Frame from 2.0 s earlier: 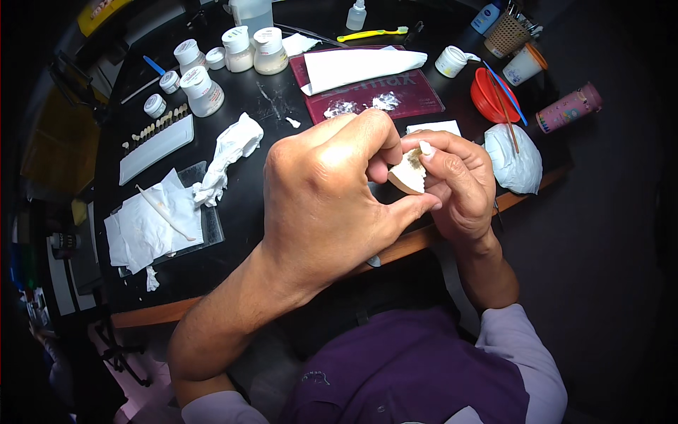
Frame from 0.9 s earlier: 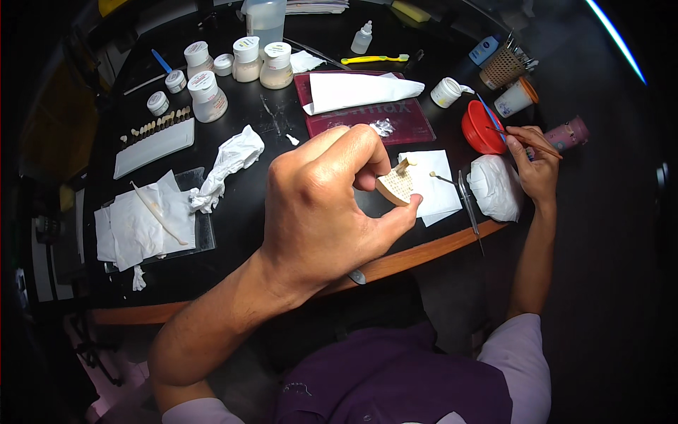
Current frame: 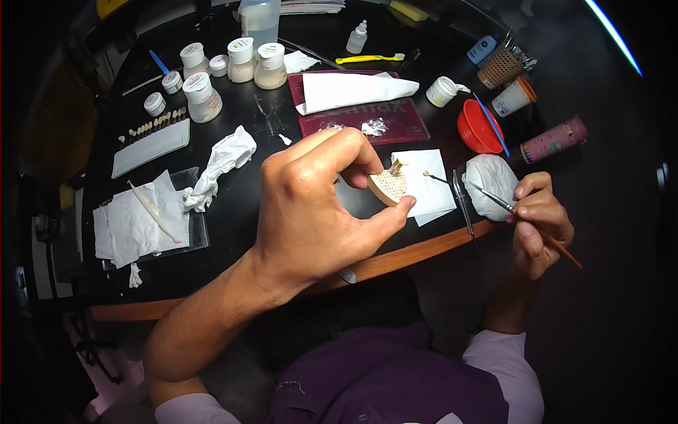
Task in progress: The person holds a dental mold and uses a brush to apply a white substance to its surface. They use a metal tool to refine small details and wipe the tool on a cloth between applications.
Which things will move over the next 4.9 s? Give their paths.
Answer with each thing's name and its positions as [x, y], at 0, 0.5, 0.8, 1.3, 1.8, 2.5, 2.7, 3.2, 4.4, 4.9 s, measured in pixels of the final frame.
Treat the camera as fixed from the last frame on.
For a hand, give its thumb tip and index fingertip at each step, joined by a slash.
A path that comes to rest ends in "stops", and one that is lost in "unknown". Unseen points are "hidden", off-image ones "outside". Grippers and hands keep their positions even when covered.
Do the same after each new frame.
cream honeycomb dental mold with tooth on a peg: [389, 184] [396, 191] [408, 223] [402, 235] [404, 235] [406, 234] [407, 234] [407, 232] hidden [409, 232]
fine brush with orange wooden handle: [525, 224] [511, 240] [502, 199] [497, 217] [498, 226] [498, 227] stops
left hand: [398, 198]/[371, 178] [399, 211]/[383, 179] [401, 252]/[406, 205] [390, 259]/[410, 216] [395, 258]/[414, 216] [394, 257]/[414, 214] stops
right hand: [521, 231]/[522, 212] [505, 263]/[499, 234] [487, 200]/[485, 184] [472, 222]/[476, 209] [471, 230]/[477, 223] [472, 229]/[481, 222] [473, 228]/[483, 223] [476, 226]/[484, 222] [480, 235]/[490, 227] [479, 235]/[491, 227]

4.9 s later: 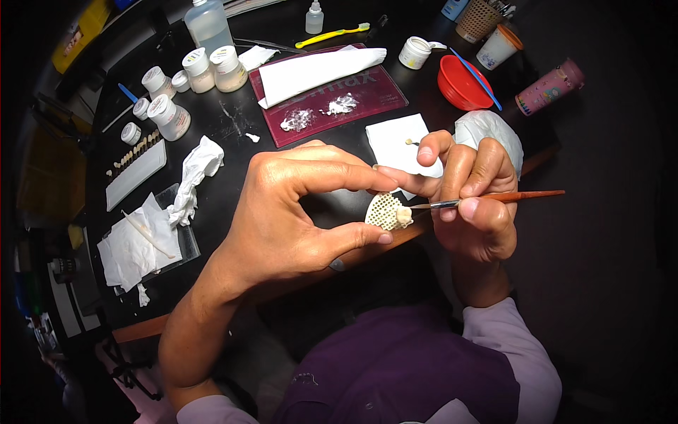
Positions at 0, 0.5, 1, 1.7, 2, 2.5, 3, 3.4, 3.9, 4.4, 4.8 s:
cream honeycomb dental mold with tooth on a peg: [386, 211] [386, 211] [386, 211] [386, 212] [386, 211] [361, 188] [351, 180] [349, 181] [347, 178] stops
fine brush with orange wooden handle: [484, 199] [484, 199] [485, 199] [485, 199] [484, 194] [490, 182] [518, 186] [527, 181] [527, 172] [538, 168] [537, 170]
right hand: [465, 204]/[478, 193] [467, 204]/[478, 193] [467, 204]/[478, 193] [468, 206]/[478, 195] [468, 198]/[476, 186] [481, 180]/[482, 171] [500, 176]/[503, 168] [507, 167]/[510, 157] [502, 150]/[509, 142] [525, 143]/[519, 126] [521, 141]/[517, 127]

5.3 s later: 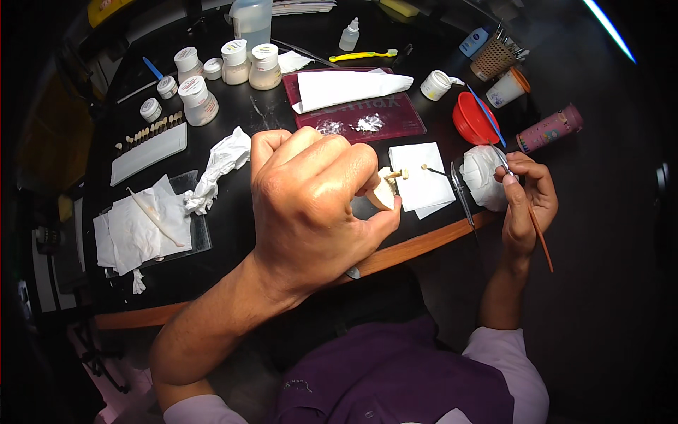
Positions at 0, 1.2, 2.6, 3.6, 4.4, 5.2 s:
cream honeycomb dental mold with tooth on a peg: [383, 188] [277, 113] [291, 121] [278, 133] [283, 134] [307, 168]
fine brush with orange wooden handle: [528, 205] [406, 141] [401, 141] [406, 144] [402, 143] [431, 155]
left hand: [378, 197]/[359, 195] [284, 141]/[272, 100] [292, 150]/[284, 106] [287, 158]/[284, 112] [291, 158]/[289, 113] [309, 188]/[317, 150]
right hand: [509, 179]/[513, 166] [360, 137]/[358, 138] [361, 135]/[358, 139] [362, 134]/[352, 135] [357, 136]/[351, 137] [407, 147]/[394, 136]

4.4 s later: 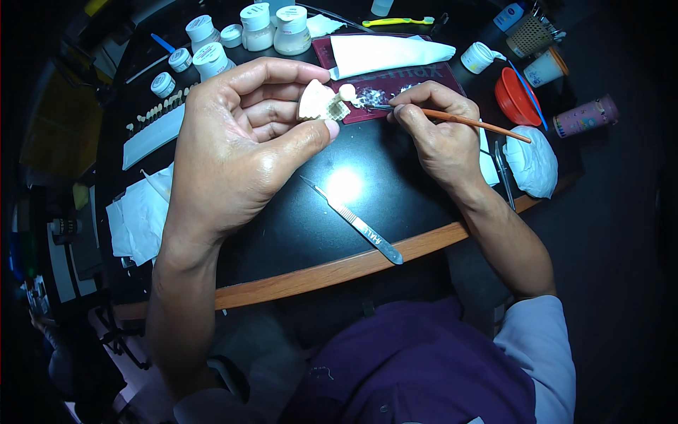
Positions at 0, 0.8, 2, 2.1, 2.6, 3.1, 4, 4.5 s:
cream honeycomb dental mold with tooth on a peg: [322, 102] [349, 142] [363, 161] [363, 162] hidden hidden [362, 162] [362, 162]
fine brush with orange wooden handle: [449, 118] [488, 135] [489, 164] stops
left hand: [332, 130]/[327, 78] [352, 164]/[360, 121] [351, 182]/[370, 139] [351, 182]/[370, 140] unknown
right hand: [401, 107]/[393, 108] [462, 124]/[449, 110] [454, 162]/[443, 161] stops

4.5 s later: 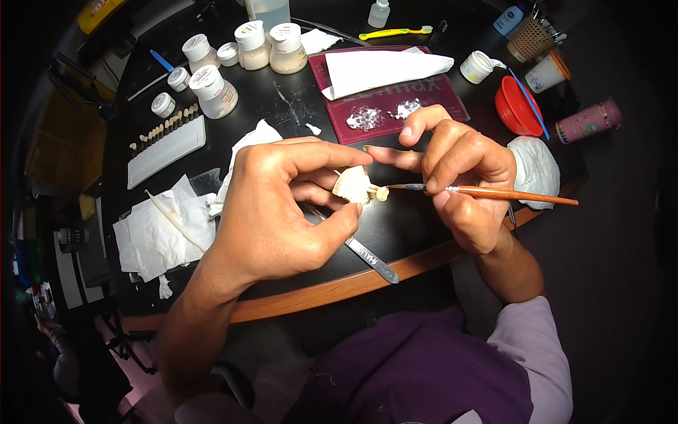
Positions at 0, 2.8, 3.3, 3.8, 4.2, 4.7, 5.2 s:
cream honeycomb dental mold with tooth on a peg: [356, 185] [357, 185] [357, 185] [324, 150] [343, 161] [349, 169] [359, 171]
fine brush with orange wooden handle: [481, 192] [481, 191] [483, 190] [442, 151] [578, 126] [570, 173] [541, 189]
left hand: [348, 207]/[364, 162] [347, 204]/[363, 163] [348, 205]/[364, 163] [326, 172]/[335, 126] [340, 185]/[351, 138] [348, 188]/[360, 147] [358, 191]/[361, 152]
right hand: [441, 189]/[434, 188] [440, 187]/[432, 188] [446, 185]/[438, 182] [392, 137]/[391, 129] [546, 104]/[545, 104] [556, 160]/[556, 157] [535, 199]/[537, 171]

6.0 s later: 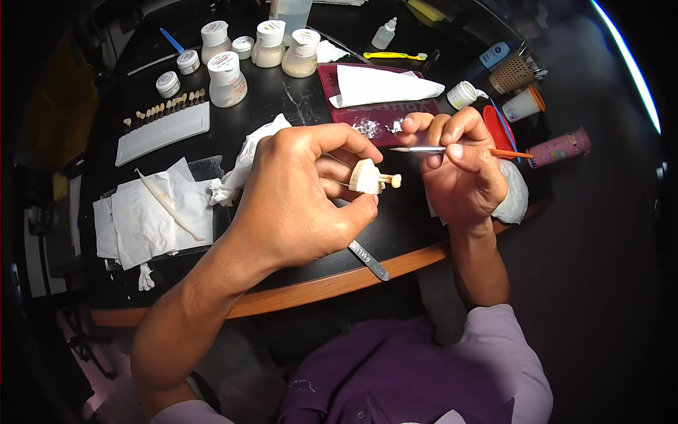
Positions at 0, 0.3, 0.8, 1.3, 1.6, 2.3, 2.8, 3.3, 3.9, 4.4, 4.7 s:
cream honeycomb dental mold with tooth on a peg: [368, 177] [373, 185] stops
left hand: [374, 194]/[375, 163] [379, 204]/[380, 170] [380, 210]/[383, 172] [382, 212]/[384, 174] [381, 210]/[384, 173] [381, 210]/[383, 174] [382, 211]/[384, 172] [381, 207]/[386, 164] stops
right hand: [457, 151]/[450, 139] [450, 155]/[445, 147] [449, 154]/[444, 151] [449, 160]/[446, 156] [448, 160]/[445, 157] [451, 159]/[447, 159] [451, 162]/[448, 159] [455, 160]/[453, 154] [445, 163]/[447, 159] [447, 163]/[448, 159] [450, 160]/[450, 155]

